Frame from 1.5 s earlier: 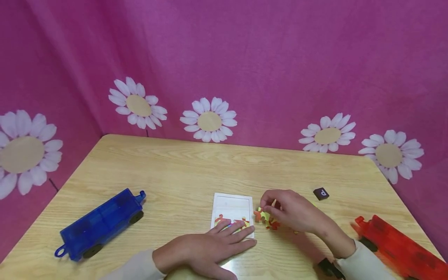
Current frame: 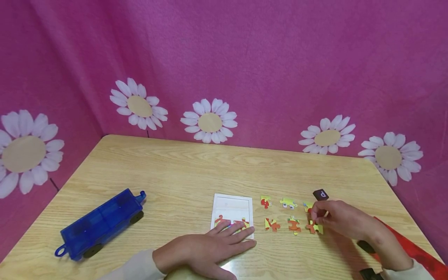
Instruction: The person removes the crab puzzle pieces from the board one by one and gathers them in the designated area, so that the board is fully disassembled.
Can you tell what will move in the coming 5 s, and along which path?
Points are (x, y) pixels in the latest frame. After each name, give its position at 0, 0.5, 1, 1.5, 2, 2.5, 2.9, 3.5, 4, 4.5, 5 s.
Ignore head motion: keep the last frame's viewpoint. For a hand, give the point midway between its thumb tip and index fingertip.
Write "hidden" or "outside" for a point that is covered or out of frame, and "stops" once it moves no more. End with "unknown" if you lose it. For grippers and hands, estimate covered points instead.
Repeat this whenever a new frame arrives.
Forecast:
right hand: (313, 218) (313, 219) (313, 217) (302, 215) (277, 208) (257, 198) (238, 205) (227, 218) (228, 217) (224, 214) (227, 210)

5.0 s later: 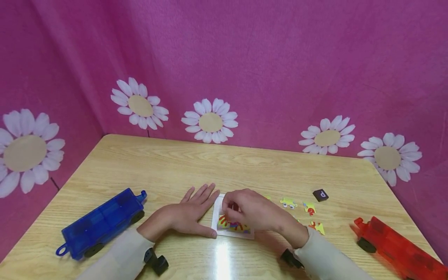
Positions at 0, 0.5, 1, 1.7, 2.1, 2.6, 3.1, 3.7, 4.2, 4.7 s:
yellow corner puzzle piece with red crab legs: (225, 222) (257, 225) (277, 234) (276, 249) stops
right hand: (228, 210) (257, 213) (277, 221) (276, 233) (273, 229) (251, 217) (238, 220) stops

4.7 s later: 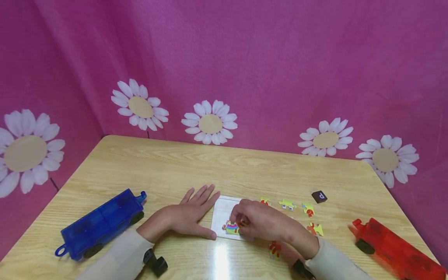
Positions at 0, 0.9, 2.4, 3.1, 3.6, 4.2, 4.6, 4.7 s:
rainbow striped puzzle piece: (232, 228) (238, 228) (295, 242) (304, 253) stops
right hand: (238, 222) (242, 218) (295, 232) (302, 241) (293, 231) (259, 222) (248, 222) (248, 222)

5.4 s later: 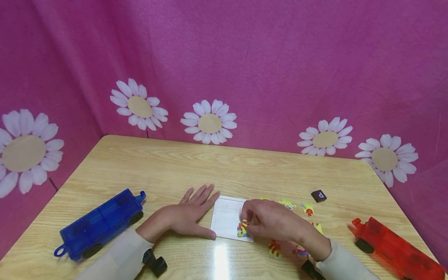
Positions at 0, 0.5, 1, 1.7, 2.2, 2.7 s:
yellow corner puzzle piece with orange stripes: (243, 229) (243, 230) (255, 227) (288, 236) (304, 246) (318, 253)
right hand: (248, 221) (246, 219) (258, 217) (288, 225) (303, 231) (315, 238)

